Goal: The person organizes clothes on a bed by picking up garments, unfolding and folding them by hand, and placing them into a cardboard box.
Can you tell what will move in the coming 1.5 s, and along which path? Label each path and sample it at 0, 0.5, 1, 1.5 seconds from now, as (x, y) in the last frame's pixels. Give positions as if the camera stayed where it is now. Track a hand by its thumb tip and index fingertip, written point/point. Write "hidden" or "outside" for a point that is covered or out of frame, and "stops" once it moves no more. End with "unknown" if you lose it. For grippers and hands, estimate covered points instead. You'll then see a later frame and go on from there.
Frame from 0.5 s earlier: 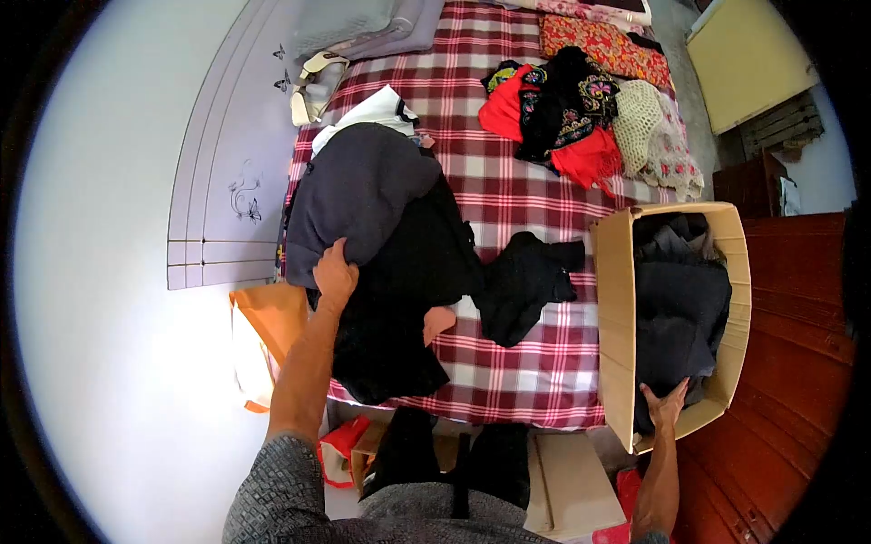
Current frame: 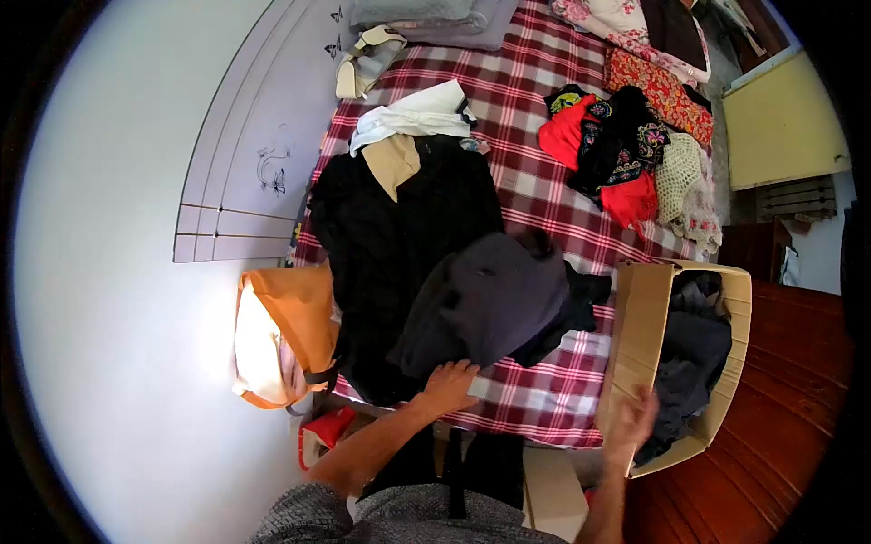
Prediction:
dark grey garment: (487, 299) (499, 293) (528, 313) (553, 345)
large black garment: (401, 238) (401, 238) (416, 267) (408, 263)
left hand: (470, 392)/(477, 365) (433, 299)/(408, 270) (505, 342)/(490, 321) (456, 312)/(434, 277)
right hand: (624, 404)/(645, 386) (468, 308)/(500, 305) (517, 335)/(511, 334) (599, 375)/(602, 360)

